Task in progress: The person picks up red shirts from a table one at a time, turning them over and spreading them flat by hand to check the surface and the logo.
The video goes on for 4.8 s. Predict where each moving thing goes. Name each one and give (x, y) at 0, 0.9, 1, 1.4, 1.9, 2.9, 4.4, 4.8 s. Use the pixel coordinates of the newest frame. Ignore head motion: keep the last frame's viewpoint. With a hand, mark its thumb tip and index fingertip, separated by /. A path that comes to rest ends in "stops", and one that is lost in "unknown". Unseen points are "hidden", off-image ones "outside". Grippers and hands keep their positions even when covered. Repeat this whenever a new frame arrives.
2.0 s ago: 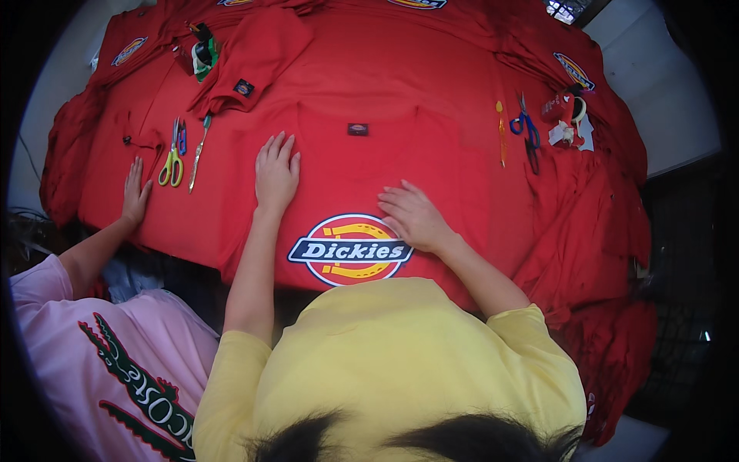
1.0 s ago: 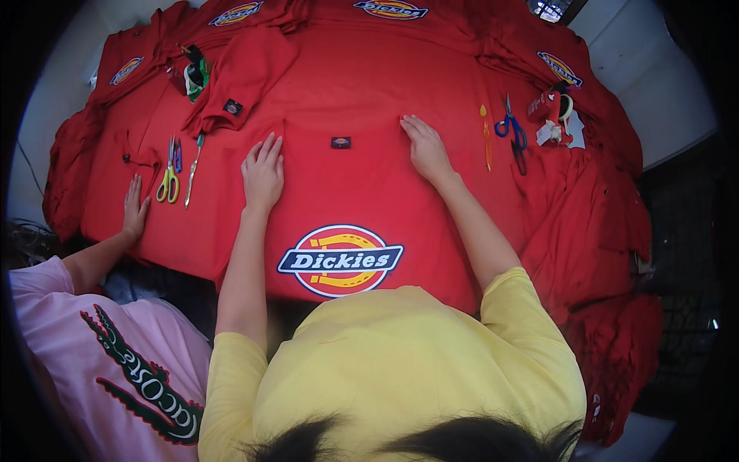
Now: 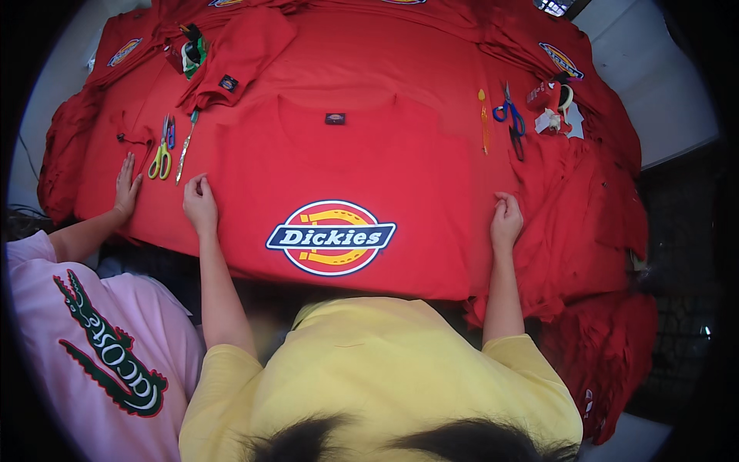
left hand: (201, 179)/(202, 174) (202, 179)/(202, 176) (203, 178)/(203, 175) (224, 219)/(209, 216) (221, 232)/(213, 236) (268, 110)/(265, 102) (300, 180)/(300, 159) (332, 200)/(350, 179)
right hand: (503, 203)/(499, 197) (504, 201)/(498, 195) (504, 201)/(499, 195) (464, 249)/(475, 253) (466, 256)/(469, 258) (401, 106)/(406, 100) (350, 200)/(351, 159) (392, 129)/(388, 109)

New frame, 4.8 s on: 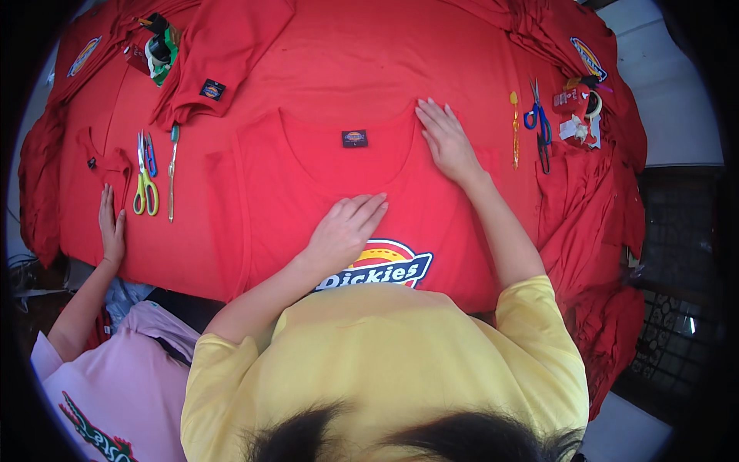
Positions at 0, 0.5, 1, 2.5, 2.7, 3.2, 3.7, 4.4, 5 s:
left hand: (362, 227)/(382, 205) (304, 168)/(307, 140) (268, 120)/(269, 107) (407, 175)/(418, 153) (409, 177)/(418, 153) (405, 173)/(416, 153) (269, 112)/(260, 104) (275, 106)/(258, 105) (243, 236)/(227, 230)
right hand: (422, 136)/(418, 112) (410, 149)/(412, 120) (424, 115)/(424, 97) (467, 179)/(477, 184) (463, 181)/(474, 185) (466, 179)/(474, 182) (426, 110)/(425, 96) (419, 95)/(430, 94) (474, 196)/(478, 192)

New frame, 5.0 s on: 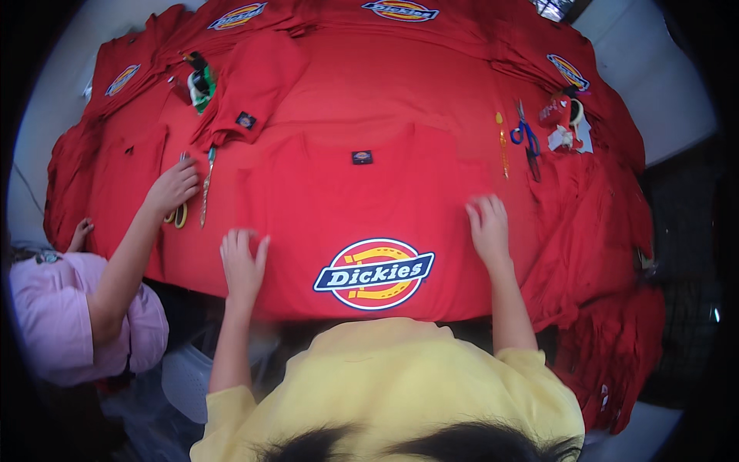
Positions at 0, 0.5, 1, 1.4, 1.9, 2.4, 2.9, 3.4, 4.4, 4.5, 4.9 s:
red sleeveless Dickies shirt: (369, 229) (369, 232) (373, 230) (373, 230) (373, 234) (372, 233) (374, 233) (378, 233) (420, 240) (440, 171) (576, 6)
left hand: (268, 239)/(254, 232) (248, 294)/(241, 293) (251, 287)/(243, 278) (285, 172)/(286, 158) (296, 142)/(288, 141) (288, 148)/(292, 138) (231, 227)/(231, 225) (285, 312)/(281, 300) (148, 135)/(155, 107) (202, 16)/(211, 4) outside
right hand: (471, 206)/(476, 202) (493, 272)/(498, 275) (496, 277)/(500, 262) (445, 158)/(441, 146) (419, 132)/(425, 128) (435, 143)/(425, 130) (494, 217)/(494, 215) (495, 298)/(506, 293) (613, 211)/(609, 205) (610, 139)/(602, 129) (674, 66)/(671, 61)

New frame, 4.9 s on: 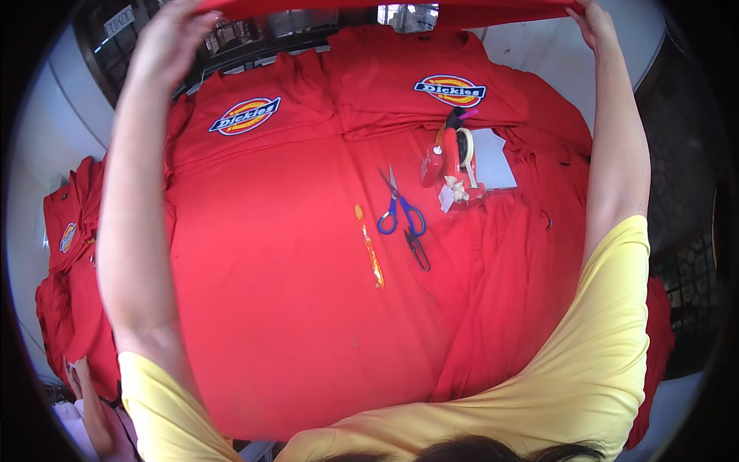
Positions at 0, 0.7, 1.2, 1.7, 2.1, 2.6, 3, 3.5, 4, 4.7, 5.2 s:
red sleeveless Dickies shirt: (393, 9) (448, 81) stops
red sleeveless Dickies shirt: (508, 283) (508, 283) (486, 355) (272, 414) (236, 403) (266, 422) outside outside outside outside outside
left hand: (198, 3)/outside (254, 344)/(247, 324) (266, 375)/(271, 360) (194, 378)/(195, 362) (263, 403)/(248, 389) (244, 444)/(244, 437) outside outside (96, 405)/(87, 392) (207, 453)/(235, 450) outside
right hand: (578, 1)/outside (497, 302)/(510, 303) (503, 318)/(502, 317) (299, 415)/(293, 402) (221, 350)/(205, 343) (334, 399)/(335, 392) outside outside/(358, 451) outside outside outside/(377, 443)

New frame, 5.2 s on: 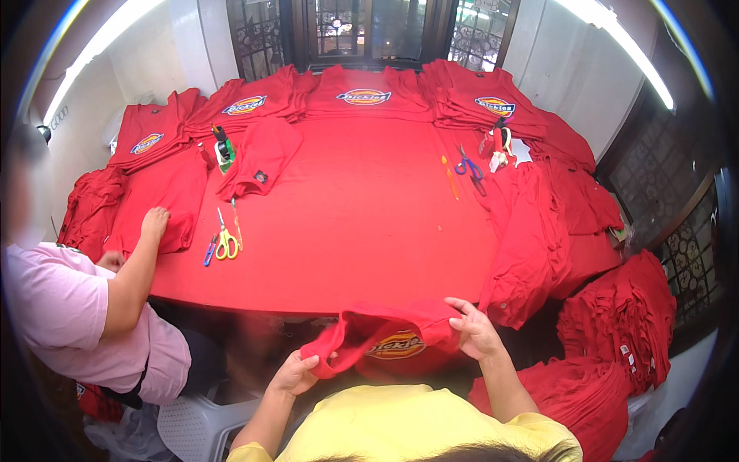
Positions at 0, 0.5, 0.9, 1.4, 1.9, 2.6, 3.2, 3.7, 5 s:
red sleeveless Dickies shirt: (387, 338) (387, 347) (359, 363) (373, 360) (372, 334) (365, 247) stops
left hand: (303, 354)/(318, 343) (294, 349)/(320, 339) (264, 348)/(276, 338) (261, 350)/(281, 349) (214, 340)/(225, 333) (298, 186)/(309, 190) (316, 189)/(309, 186) (318, 188)/(314, 188) (349, 216)/(353, 199)
right hand: (462, 318)/(457, 292) (487, 336)/(474, 328) (465, 355)/(436, 363) (476, 340)/(452, 335) (545, 313)/(513, 301) (433, 174)/(417, 179) (402, 182)/(406, 178) (402, 183)/(408, 181) (383, 209)/(369, 201)

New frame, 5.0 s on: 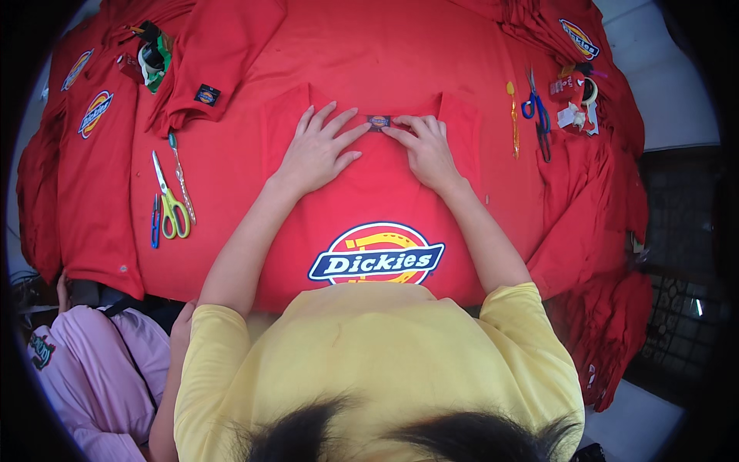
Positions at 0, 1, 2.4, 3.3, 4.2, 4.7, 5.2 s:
red sleeveless Dickies shirt: (375, 208) (370, 206) (381, 222) (381, 254) (372, 222) (381, 239) (387, 235)
left hand: (355, 150)/(364, 122) (269, 107)/(254, 108) (331, 160)/(354, 154) (393, 320)/(409, 243) (307, 251)/(304, 242) (291, 291)/(295, 274) (302, 296)/(295, 290)
right hand: (410, 142)/(389, 127) (297, 128)/(302, 88) (425, 185)/(413, 171) (389, 318)/(377, 245) (393, 170)/(384, 156) (385, 257)/(393, 248) (490, 238)/(499, 225)

